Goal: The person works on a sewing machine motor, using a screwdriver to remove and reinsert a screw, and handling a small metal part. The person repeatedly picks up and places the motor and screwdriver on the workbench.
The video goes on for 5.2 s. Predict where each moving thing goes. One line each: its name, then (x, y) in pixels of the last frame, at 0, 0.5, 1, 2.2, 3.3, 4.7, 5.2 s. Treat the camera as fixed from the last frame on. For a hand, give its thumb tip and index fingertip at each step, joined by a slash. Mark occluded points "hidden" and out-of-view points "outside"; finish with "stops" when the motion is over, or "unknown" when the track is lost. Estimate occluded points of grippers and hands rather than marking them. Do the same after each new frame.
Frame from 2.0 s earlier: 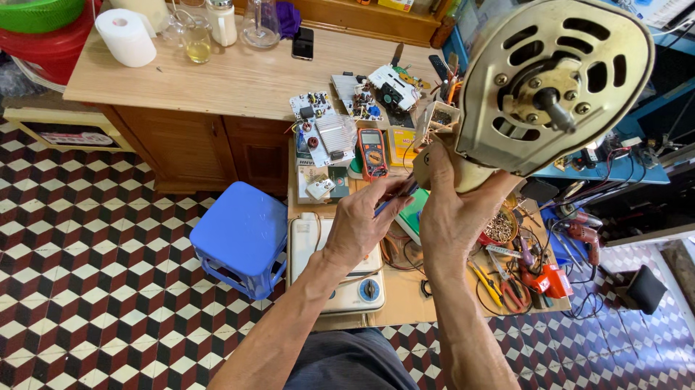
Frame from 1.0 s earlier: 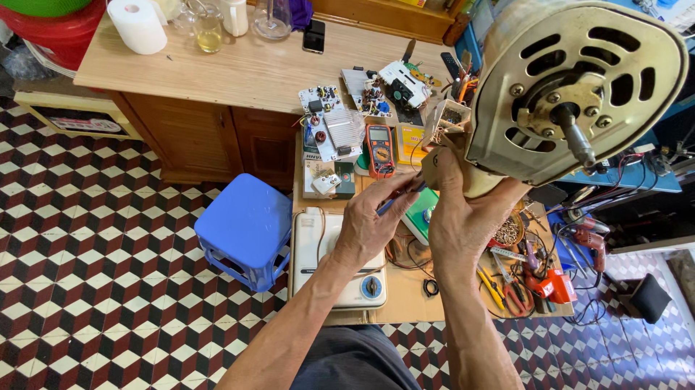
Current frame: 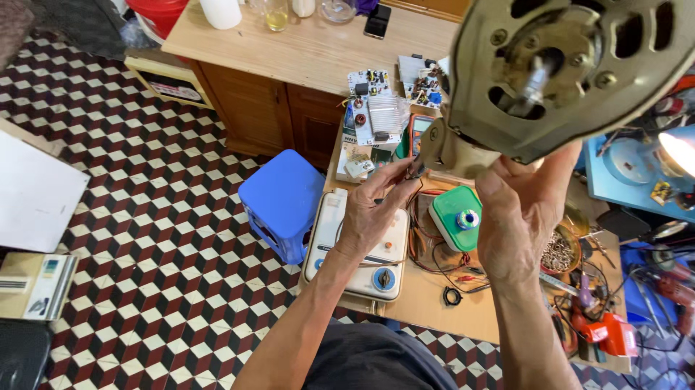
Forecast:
cream fan motor head on stand: (559, 70) (457, 58) (392, 52) (403, 48) (393, 30) (411, 77) (526, 65)
left hand: (412, 187)/(414, 162) (399, 165)/(398, 147) (399, 167)/(387, 138) (461, 115)/(388, 58) (458, 97)/(383, 34) (395, 183)/(383, 161) (415, 183)/(415, 162)
right hand: (484, 176)/(568, 109) (499, 160)/(564, 78) (498, 146)/(550, 76) (399, 142)/(397, 124) (391, 138)/(396, 115) (440, 183)/(432, 142) (412, 172)/(425, 157)

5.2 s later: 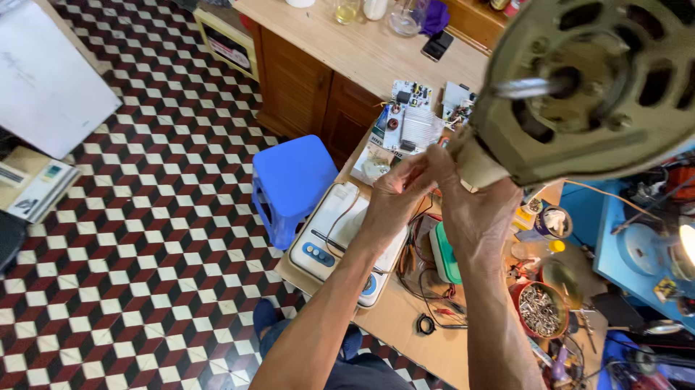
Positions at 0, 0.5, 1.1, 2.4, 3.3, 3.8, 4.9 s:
cream fan motor head on stand: (586, 87) (609, 128) (611, 134) (659, 124) (446, 92) (446, 92) hidden
left hand: (436, 174)/(442, 155) (444, 179)/(451, 155) (450, 185)/(454, 158) (470, 191)/(479, 179) (506, 295)/(502, 292) (452, 344)/(453, 333) (545, 319)/(541, 313)
right hand: (436, 155)/(454, 145) (473, 125)/(519, 104) (494, 137)/(550, 111) (485, 152)/(512, 142) outside outside (561, 345)/(540, 341)

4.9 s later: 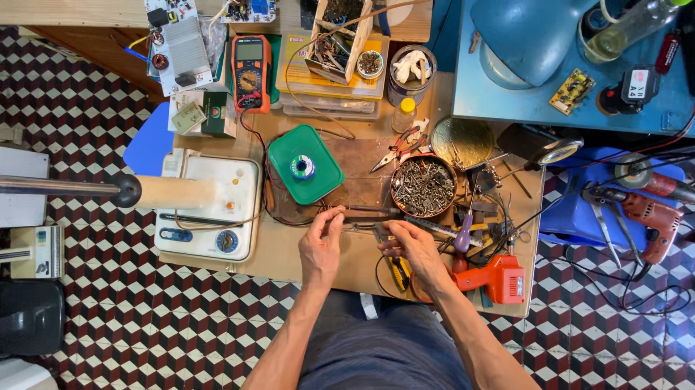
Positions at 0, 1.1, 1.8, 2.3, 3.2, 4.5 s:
left hand: (338, 217)/(340, 210) (421, 186)/(420, 172) (420, 177)/(420, 172) (434, 196)/(436, 173) (428, 180)/(428, 175) (421, 172)/(422, 170)
right hand: (395, 225)/(383, 227) (446, 204)/(451, 202) (444, 204)/(448, 202) (444, 203)/(448, 201) (444, 204)/(449, 201) (435, 190)/(441, 183)

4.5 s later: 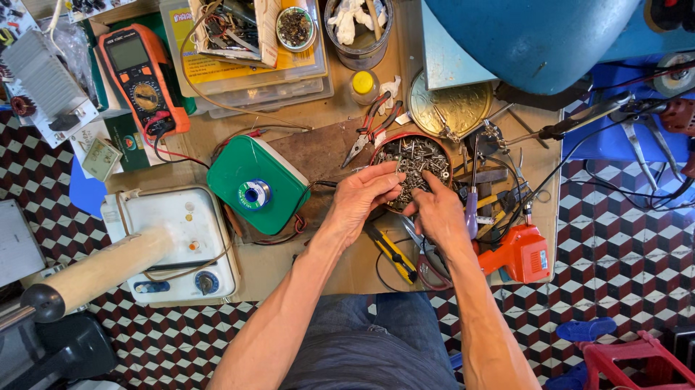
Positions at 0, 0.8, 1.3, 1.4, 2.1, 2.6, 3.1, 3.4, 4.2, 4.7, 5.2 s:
small metal screw: hidden (404, 189) (405, 185) (406, 186) (410, 187) hidden hidden hidden (406, 208) (401, 215) (401, 221)
left hand: (392, 178)/(395, 166) (390, 179)/(393, 161) (395, 187)/(397, 172) (397, 189)/(401, 179) (400, 190)/(406, 184) (400, 190)/(407, 184) (401, 189)/(408, 186) (401, 189)/(407, 187) (399, 209)/(401, 208) (395, 218)/(396, 220) (398, 228)/(400, 231)
right hand: (417, 190)/(424, 172) (412, 192)/(408, 191) (409, 194)/(407, 191) (410, 193)/(408, 190) (412, 194)/(404, 195) (413, 193)/(403, 195) (412, 192)/(400, 198) (411, 192)/(399, 198) (411, 206)/(412, 207) (407, 216)/(409, 215) (406, 225)/(409, 224)

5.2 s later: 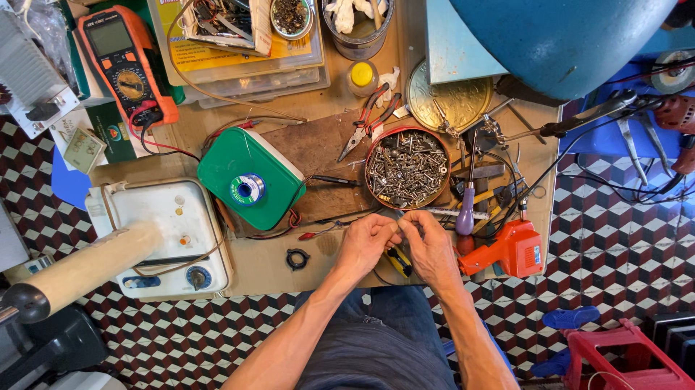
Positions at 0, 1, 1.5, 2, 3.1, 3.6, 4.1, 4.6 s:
small metal screw: (399, 218) outside outside hidden hidden hidden hidden hidden
left hand: (395, 225)/(396, 227) outside outside outside outside outside outside outside
right hand: (403, 222)/(406, 221) outside outside outside outside unknown

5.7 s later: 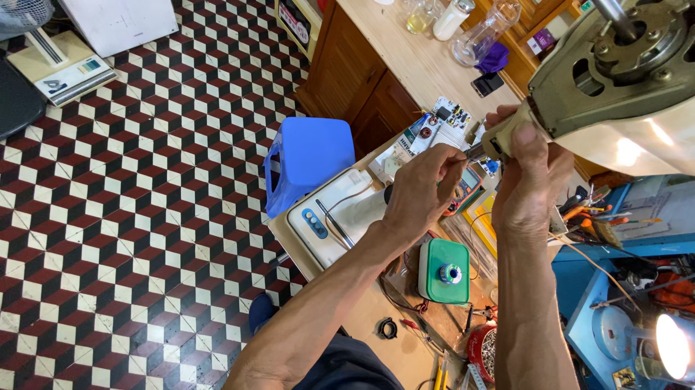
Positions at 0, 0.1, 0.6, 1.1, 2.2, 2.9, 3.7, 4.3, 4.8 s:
cream fan motor head on stand: (619, 87) (617, 87) (614, 83) (617, 82) (627, 91) (586, 109) (465, 93) hidden hidden
small metal screw: hidden hidden hidden hidden hidden hidden (508, 316) (540, 387) (512, 385)
small dark metal part: (466, 158) hidden hidden hidden hidden hidden (505, 317) outside (510, 386)
left hand: (465, 165)/(460, 157) (461, 163)/(458, 155) (463, 165)/(460, 156) (459, 158)/(455, 151) (449, 150)/(452, 143) (446, 167)/(445, 160) (506, 312)/(504, 312) (536, 386)/(530, 385) (515, 381)/(507, 382)
right hand: (525, 133)/(524, 105) (523, 134)/(526, 103) (514, 134)/(518, 104) (515, 129)/(523, 97) (492, 129)/(500, 98) (490, 139)/(487, 111) (519, 326)/(510, 316) outside outside/(509, 388)

